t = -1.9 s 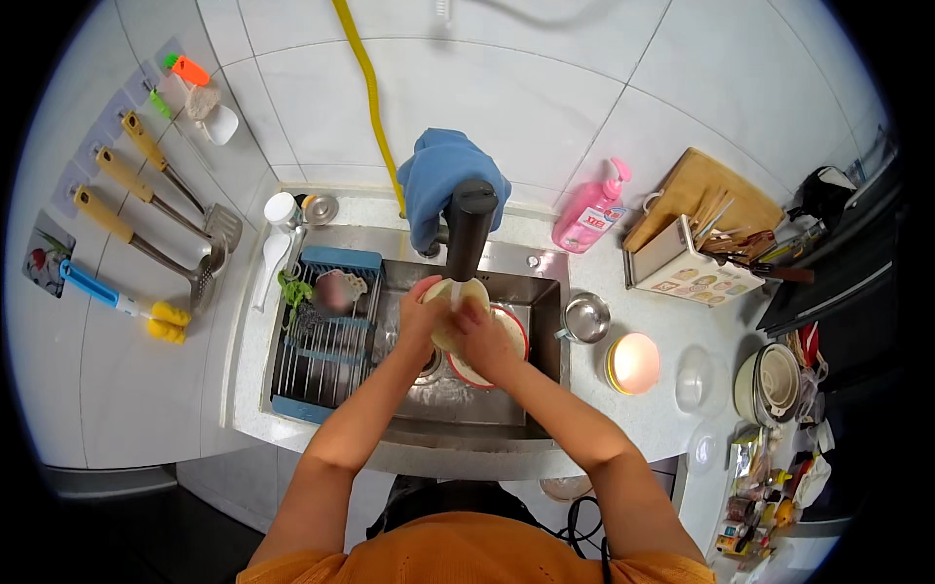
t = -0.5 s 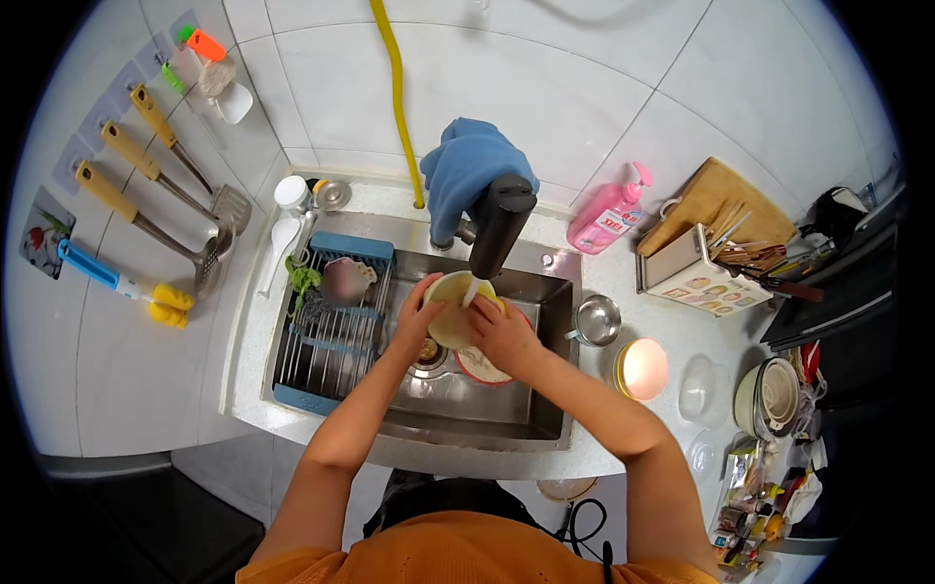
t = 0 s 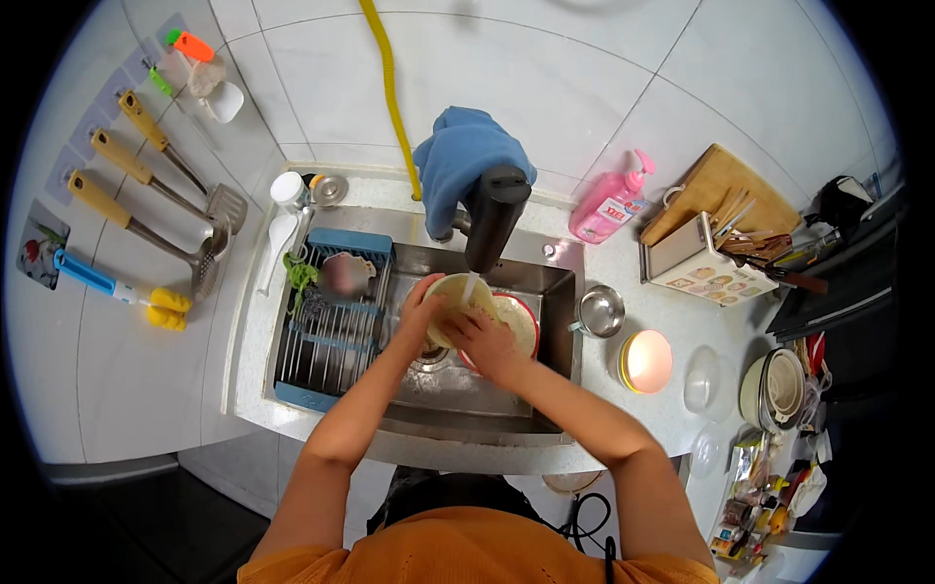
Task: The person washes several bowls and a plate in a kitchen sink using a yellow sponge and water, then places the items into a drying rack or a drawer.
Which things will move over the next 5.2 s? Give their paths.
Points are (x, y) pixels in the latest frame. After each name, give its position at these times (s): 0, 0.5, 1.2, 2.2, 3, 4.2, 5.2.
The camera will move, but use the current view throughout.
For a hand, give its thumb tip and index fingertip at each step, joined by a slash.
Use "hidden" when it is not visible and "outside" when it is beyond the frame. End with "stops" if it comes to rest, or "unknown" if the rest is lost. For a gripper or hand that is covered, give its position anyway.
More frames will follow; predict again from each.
pale yellow bowl: (457, 310) (451, 301) (457, 302) (465, 311) (459, 326) (454, 339) (448, 321)
yellow and pink sponge cloth: (459, 323) (441, 316) (466, 318) (481, 318) (498, 300) (485, 341) (446, 315)
left hand: (441, 297)/(445, 277) (431, 289)/(436, 270) (432, 295)/(435, 279) (442, 299)/(454, 293) (419, 316)/(448, 314) (431, 345)/(439, 339) (458, 354)/(464, 338)
right hand: (467, 347)/(450, 326) (457, 345)/(441, 326) (472, 330)/(458, 321) (484, 335)/(471, 325) (488, 310)/(480, 302) (479, 310)/(458, 318) (455, 324)/(450, 289)

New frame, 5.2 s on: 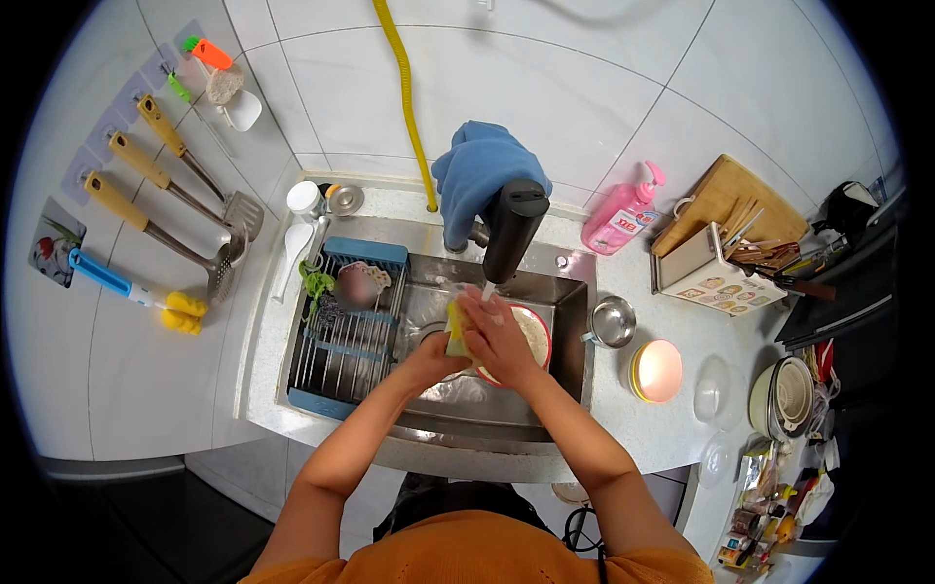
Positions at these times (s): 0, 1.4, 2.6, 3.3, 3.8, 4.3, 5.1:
pale yellow bowl: (463, 330) (453, 327) (444, 316) (480, 327) (489, 331) (467, 327) (472, 342)
yellow and pink sponge cloth: (462, 324) (479, 345) (529, 349) (520, 369) (525, 375) (536, 330) (471, 313)
left hand: (472, 362)/(478, 347) (425, 316)/(453, 308) (450, 358)/(453, 352) (445, 352)/(455, 344) (467, 343)/(455, 301) (452, 326)/(450, 294) (459, 335)/(464, 303)
right hand: (470, 333)/(466, 298) (478, 360)/(469, 330) (518, 323)/(515, 315) (504, 330)/(501, 327) (511, 319)/(507, 318) (536, 287)/(538, 290) (469, 327)/(472, 282)

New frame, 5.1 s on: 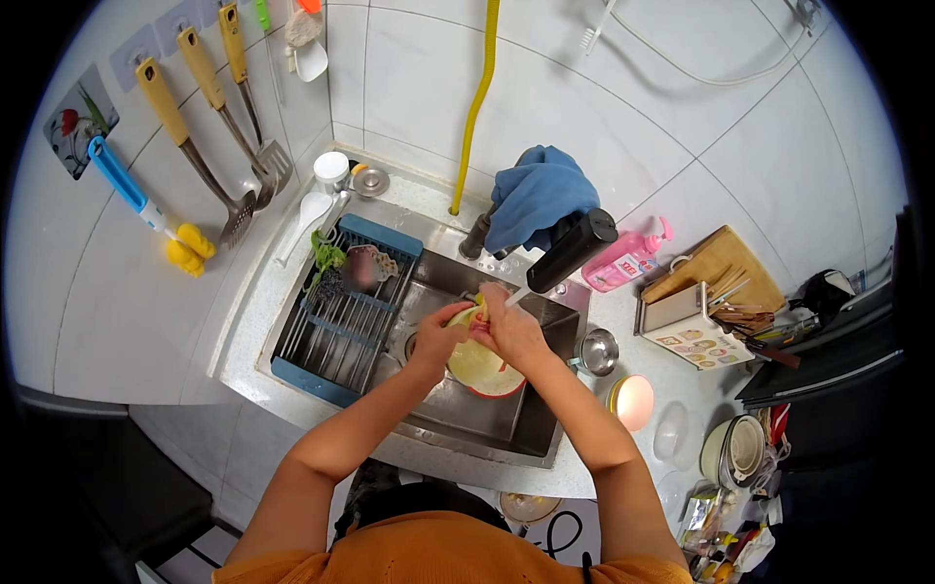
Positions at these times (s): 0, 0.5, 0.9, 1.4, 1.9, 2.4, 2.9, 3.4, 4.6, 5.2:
pale yellow bowl: (475, 345) (464, 321) (466, 316) (473, 350) (470, 307) (478, 314) (473, 317) (478, 354) (477, 338) (475, 324)
yellow and pink sponge cloth: (479, 317) (475, 327) (465, 362) (479, 314) (476, 333) (474, 349) (468, 351) (486, 324) (490, 305) (487, 333)
left hand: (465, 336)/(474, 306) (463, 317)/(465, 289) (462, 323)/(466, 293) (463, 338)/(475, 314) (475, 320)/(479, 293) (463, 327)/(469, 296) (466, 332)/(471, 296) (466, 339)/(473, 297) (466, 330)/(478, 300) (468, 337)/(461, 295)
right hand: (474, 330)/(486, 288) (477, 302)/(481, 315) (464, 333)/(463, 328) (477, 319)/(485, 309) (478, 313)/(467, 312) (480, 326)/(483, 324) (475, 324)/(473, 329) (482, 330)/(487, 314) (481, 310)/(497, 304) (482, 318)/(485, 326)

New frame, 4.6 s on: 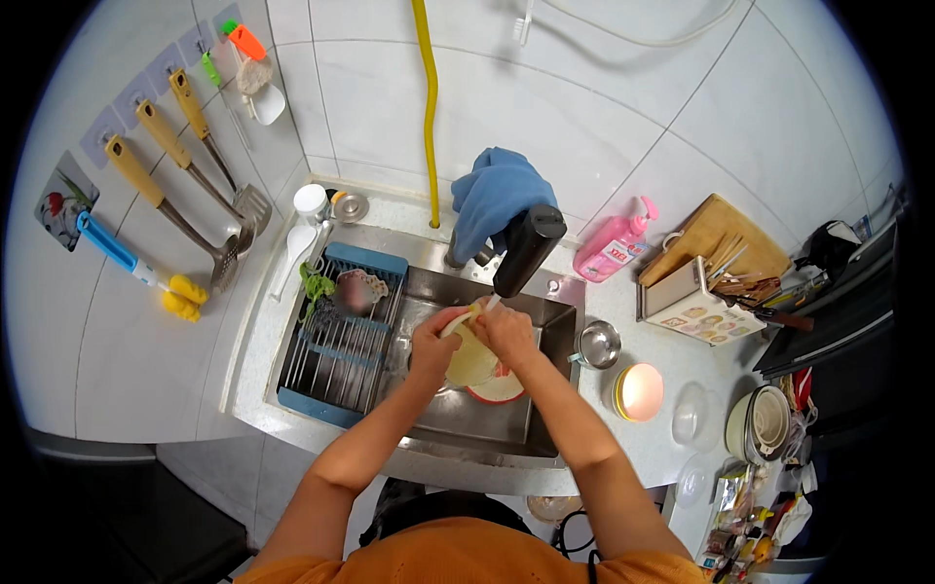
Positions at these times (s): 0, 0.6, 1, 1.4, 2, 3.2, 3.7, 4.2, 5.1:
pale yellow bowl: (469, 347) (466, 333) (473, 342) (473, 314) (480, 341) (478, 329) (479, 324) (487, 335) (481, 338)
yellow and pink sponge cloth: (478, 312) (481, 340) (484, 311) (483, 334) hidden (495, 323) (501, 338) (526, 332) (471, 348)
left hand: (456, 341)/(465, 310) (459, 348)/(445, 307) (463, 335)/(459, 296) (463, 326)/(460, 291) (467, 334)/(471, 295) (472, 324)/(470, 290) (465, 333)/(450, 295) (471, 315)/(477, 303) (469, 324)/(465, 313)
right hand: (470, 319)/(485, 311) (475, 327)/(479, 333) (485, 315)/(492, 308) (480, 319)/(471, 329) (485, 320)/(491, 310) (492, 310)/(500, 304) (497, 319)/(504, 316) (518, 328)/(533, 312) (459, 351)/(464, 330)

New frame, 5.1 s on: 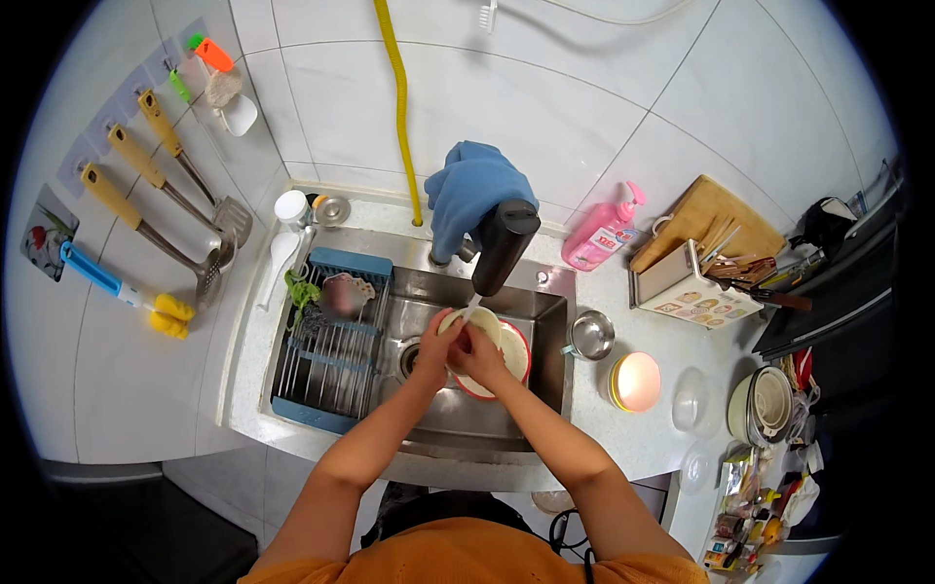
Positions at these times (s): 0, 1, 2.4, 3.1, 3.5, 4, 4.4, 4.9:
pale yellow bowl: (470, 336) (482, 350) (577, 361) (646, 381) stops
red-rimmed plate with cake picture: (491, 359) (491, 359) (491, 359) (491, 359) (491, 359) (482, 362) (490, 357) (464, 360)
yellow and pink sponge cloth: (462, 346) (521, 390) (555, 404) (540, 423) (544, 418) (533, 406) (532, 408) (524, 400)
left hand: (459, 323)/(454, 311) (472, 364)/(485, 330) (549, 350)/(550, 349) (621, 365)/(626, 350) (620, 366)/(620, 355) (457, 369)/(454, 370) (475, 357)/(477, 360) (452, 357)/(452, 359)
right hand: (449, 350)/(453, 329) (525, 404)/(514, 379) (567, 392)/(561, 382) (553, 405)/(543, 397) (556, 407)/(550, 400) (553, 405)/(546, 397) (552, 408)/(545, 399) (542, 399)/(537, 389)

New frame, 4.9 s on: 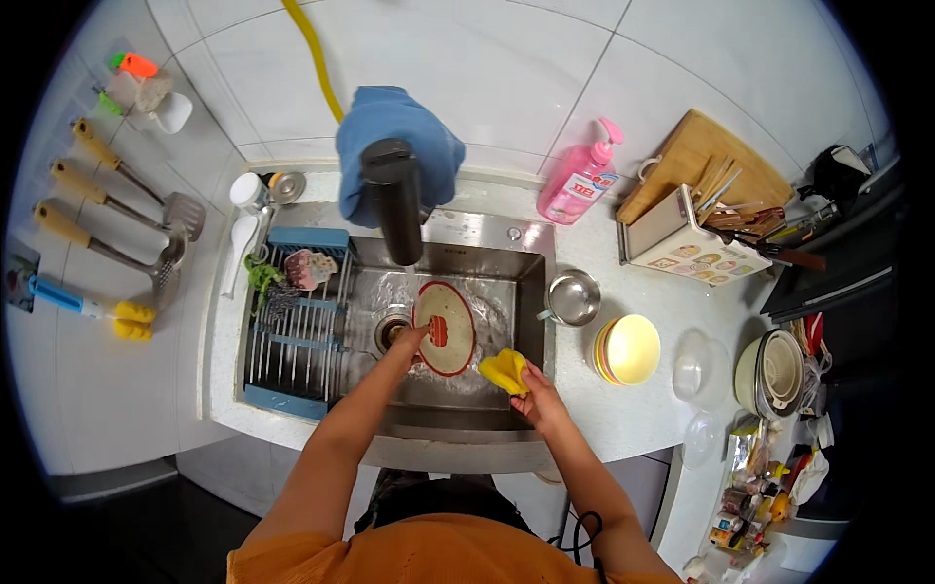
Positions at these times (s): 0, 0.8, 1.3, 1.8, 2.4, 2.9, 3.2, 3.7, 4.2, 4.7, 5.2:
red-rimmed plate with cake picture: (443, 328) (418, 277) (423, 298) (417, 299) (408, 297) (429, 325) (412, 302) (424, 337) (423, 305) (432, 334) (431, 332)
yellow and pink sponge cloth: (504, 371) (429, 319) (465, 281) (431, 316) (422, 323) (423, 265) (447, 308) (443, 285) (473, 311) (445, 289) (428, 284)
left hand: (427, 327)/(429, 329) (383, 294)/(402, 289) (386, 309)/(397, 303) (390, 323)/(392, 309) (389, 325)/(383, 307) (407, 360)/(408, 341) (397, 344)/(390, 318) (389, 358)/(396, 342) (382, 322)/(388, 303) (401, 350)/(402, 324) (396, 344)/(401, 318)
right hand: (523, 370)/(519, 358) (448, 355)/(422, 325) (483, 313)/(460, 295) (427, 330)/(430, 314) (419, 338)/(430, 299) (431, 288)/(434, 243) (437, 317)/(466, 286) (438, 305)/(445, 257) (462, 304)/(477, 291) (449, 302)/(452, 247) (429, 297)/(430, 250)

